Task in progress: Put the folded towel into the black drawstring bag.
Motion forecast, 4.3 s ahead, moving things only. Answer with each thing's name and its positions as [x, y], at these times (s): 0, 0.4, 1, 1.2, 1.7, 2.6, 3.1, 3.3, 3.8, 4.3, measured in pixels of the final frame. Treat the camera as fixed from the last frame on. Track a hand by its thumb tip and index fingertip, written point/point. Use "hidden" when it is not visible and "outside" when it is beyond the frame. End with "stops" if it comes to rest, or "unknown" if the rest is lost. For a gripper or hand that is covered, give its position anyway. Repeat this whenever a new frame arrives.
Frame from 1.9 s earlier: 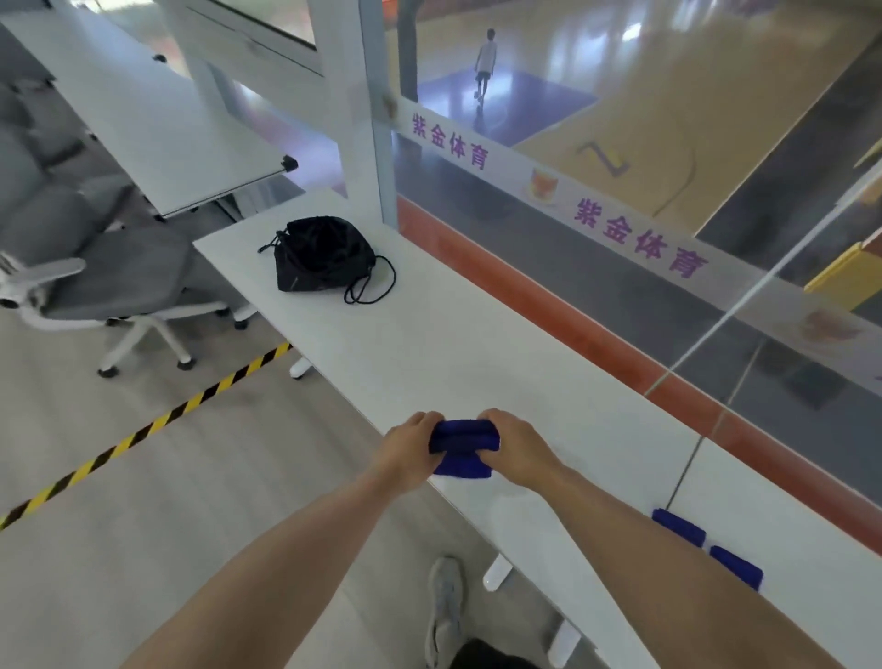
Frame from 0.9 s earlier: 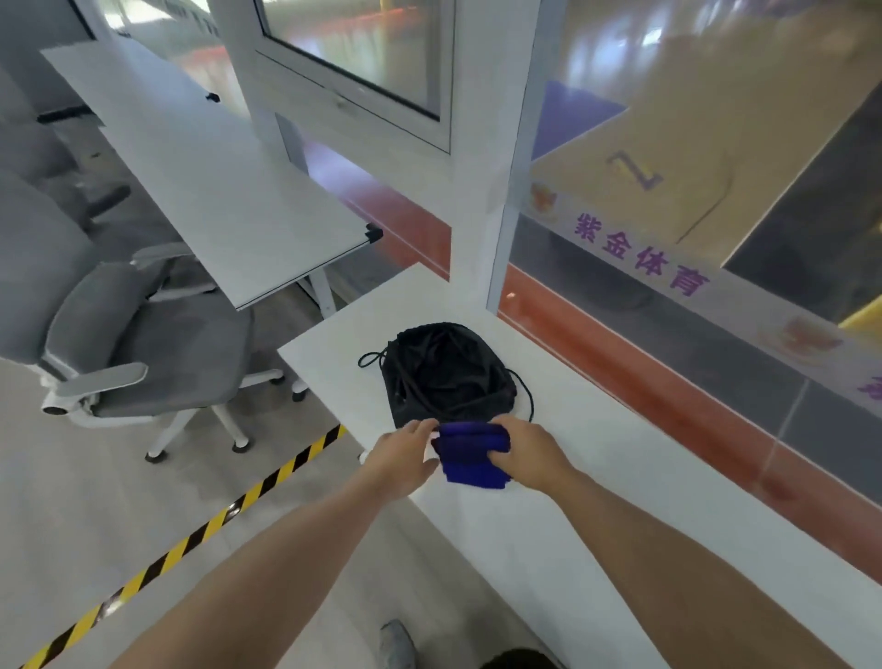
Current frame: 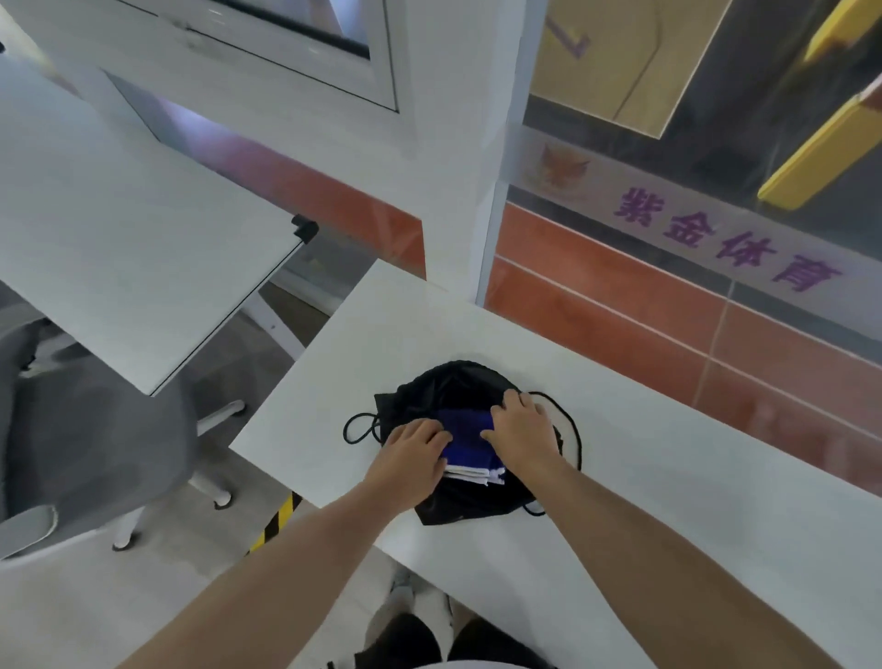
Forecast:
folded blue and white towel: [469, 444] [490, 445] [487, 454] [488, 450] [460, 430] hidden hidden hidden hidden hidden
black drawstring bag: [458, 439] [462, 442] [466, 442] [467, 440] [465, 430] [717, 635] hidden hidden hidden hidden
left hand: [442, 459]/[446, 436] [479, 459]/[491, 431] [478, 482]/[486, 454] [486, 475]/[489, 447] [551, 477]/[556, 459] outside outside outside outside outside
right hand: [482, 427]/[497, 411] [519, 443]/[528, 435] [556, 427]/[551, 428] [554, 427]/[548, 425] [614, 485]/[620, 473] outside outside outside outside outside

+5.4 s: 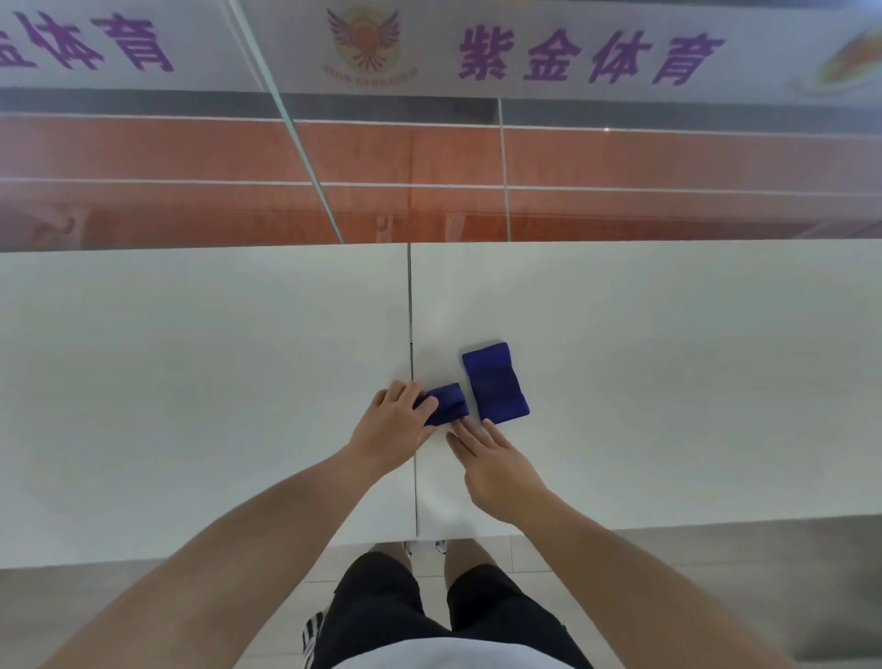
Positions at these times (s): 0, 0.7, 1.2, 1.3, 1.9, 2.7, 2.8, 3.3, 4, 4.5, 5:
dark blue fabric wristband: [444, 404] [453, 395] [451, 389] [450, 389] [451, 389] [451, 391] [455, 391] [456, 399] [479, 397] [517, 391] [524, 409]
dark blue fabric wristband: [495, 382] [492, 391] [504, 387] [504, 390] [509, 403] [511, 406] [511, 409] [504, 415] [504, 418] [514, 425] [519, 433]
left hand: [429, 430]/[426, 408] [444, 418]/[448, 393] [477, 423]/[488, 391] [478, 423]/[485, 394] [484, 419]/[494, 385] [477, 417]/[482, 396] [477, 417]/[476, 399] [466, 424]/[459, 404] [462, 420]/[472, 392] [509, 402]/[513, 390] [511, 406]/[519, 408]
right hand: [466, 465]/[451, 429] [493, 397]/[487, 346] [514, 365]/[509, 353] [517, 368]/[510, 357] [529, 389]/[522, 379] [533, 417]/[525, 401] [532, 430]/[525, 411] [503, 441]/[512, 415] [528, 458]/[521, 432] [537, 453]/[528, 423] [543, 448]/[545, 424]

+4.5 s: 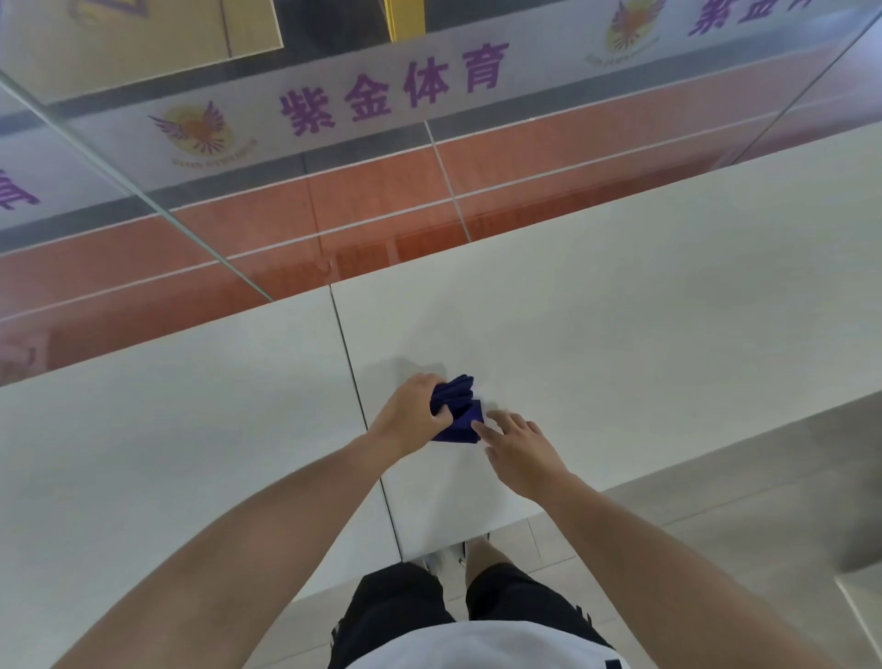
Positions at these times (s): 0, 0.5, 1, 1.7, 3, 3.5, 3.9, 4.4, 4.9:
dark blue fabric wristband: [452, 393] [466, 406] [460, 414] [461, 416] [441, 426] [184, 552] outside outside outside
dark blue fabric wristband: [460, 425] [467, 431] [462, 438] [468, 437] [442, 444] [199, 566] outside outside outside
left hand: [444, 406]/[447, 393] [452, 409]/[461, 408] [442, 416]/[451, 390] [449, 470]/[463, 444] [401, 457]/[402, 440] [216, 554]/[209, 528] outside outside outside
right hand: [491, 445]/[477, 419] [493, 439]/[492, 416] [467, 429]/[470, 408] [483, 427]/[482, 425] [457, 458]/[461, 426] [226, 550]/[220, 515] outside outside outside

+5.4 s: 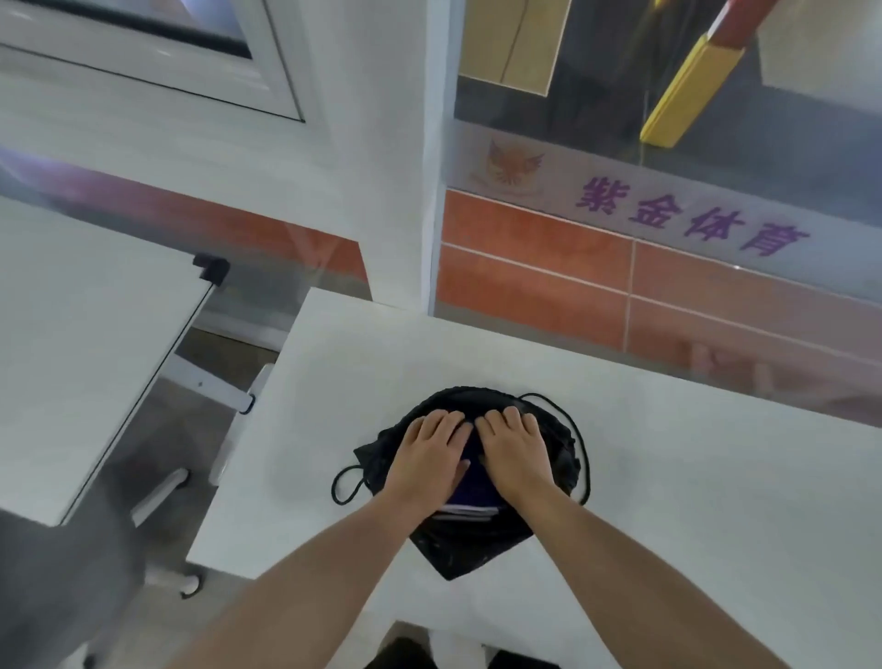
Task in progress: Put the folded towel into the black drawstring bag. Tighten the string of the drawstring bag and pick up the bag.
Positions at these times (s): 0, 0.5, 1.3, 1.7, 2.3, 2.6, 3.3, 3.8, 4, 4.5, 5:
black drawstring bag: [466, 479] [457, 479] [471, 470] [468, 473] [466, 486] [475, 482] [480, 481] [480, 472] [478, 458] [480, 469] [476, 465]
dark blue fabric wristband: [489, 457] [486, 434] [486, 434] [486, 434] hidden hidden hidden hidden hidden hidden hidden
dark blue fabric wristband: [490, 473] [484, 450] [484, 450] [484, 450] hidden hidden hidden hidden hidden hidden hidden
left hand: [465, 463]/[463, 427] [466, 452]/[470, 421] [420, 445]/[416, 410] [386, 454]/[386, 458] [426, 453]/[421, 464] [377, 472]/[368, 475] [391, 438]/[368, 449] [355, 425]/[359, 433] [329, 405]/[343, 405] [350, 473]/[382, 428] [332, 423]/[318, 436]
right hand: [489, 454]/[486, 433] [530, 446]/[541, 429] [534, 438]/[545, 405] [541, 440]/[559, 446] [522, 455]/[533, 476] [586, 475]/[586, 476] [584, 449]/[591, 483] [593, 435]/[591, 431] [638, 414]/[623, 405] [623, 492]/[598, 452] [638, 436]/[641, 455]

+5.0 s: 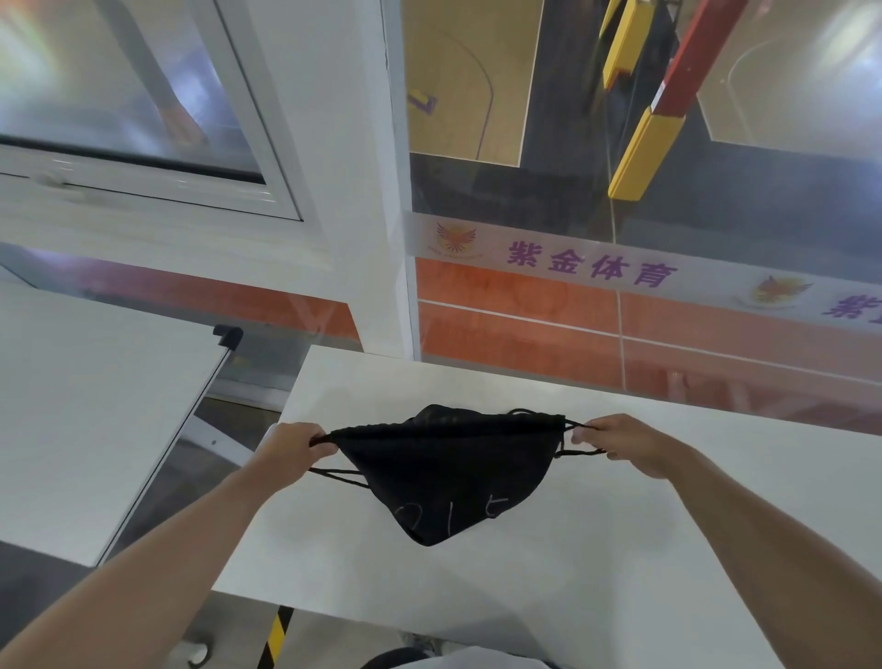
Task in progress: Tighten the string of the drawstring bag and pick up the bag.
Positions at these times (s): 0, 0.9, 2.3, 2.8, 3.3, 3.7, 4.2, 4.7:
black drawstring bag: [448, 470] [452, 468] [461, 474] [456, 477] [453, 465] [464, 476] [480, 474] [554, 483]
left hand: [330, 447]/[319, 458] [363, 438]/[370, 422] [385, 457]/[406, 437] [413, 442]/[417, 450] [405, 427]/[384, 445] [456, 469]/[456, 421] [490, 450]/[484, 435] [557, 442]/[562, 421]
right hand: [575, 434]/[581, 451] [548, 454]/[546, 408] [579, 469]/[581, 443] [511, 459]/[507, 465] [546, 438]/[557, 460] [512, 472]/[517, 427] [516, 458]/[515, 448] [596, 453]/[596, 438]

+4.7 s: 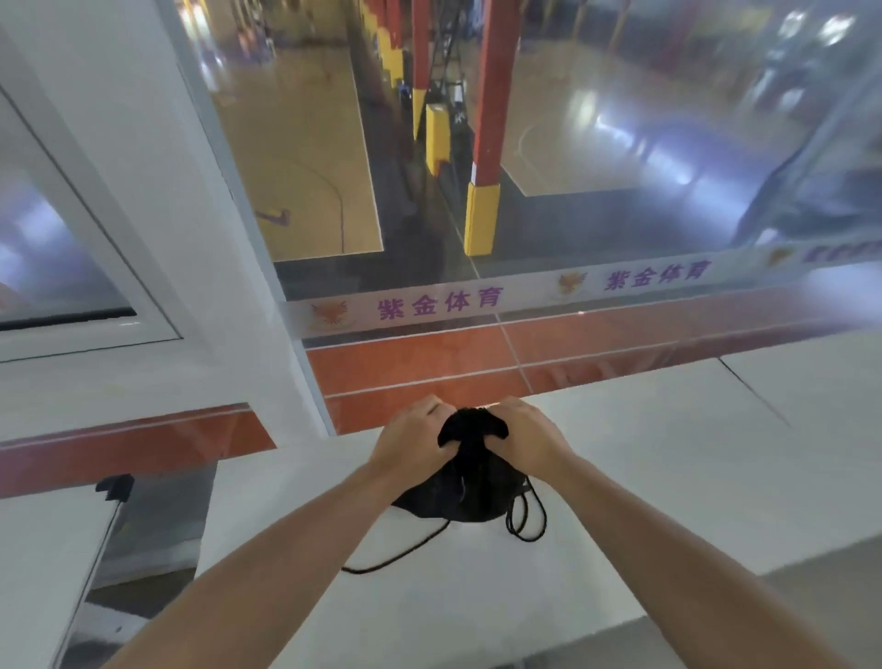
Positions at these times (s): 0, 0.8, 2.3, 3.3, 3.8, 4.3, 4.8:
black drawstring bag: [466, 470] outside hidden hidden hidden hidden hidden
left hand: [456, 436]/[455, 419] outside unknown
right hand: [488, 434]/[486, 424] outside unknown

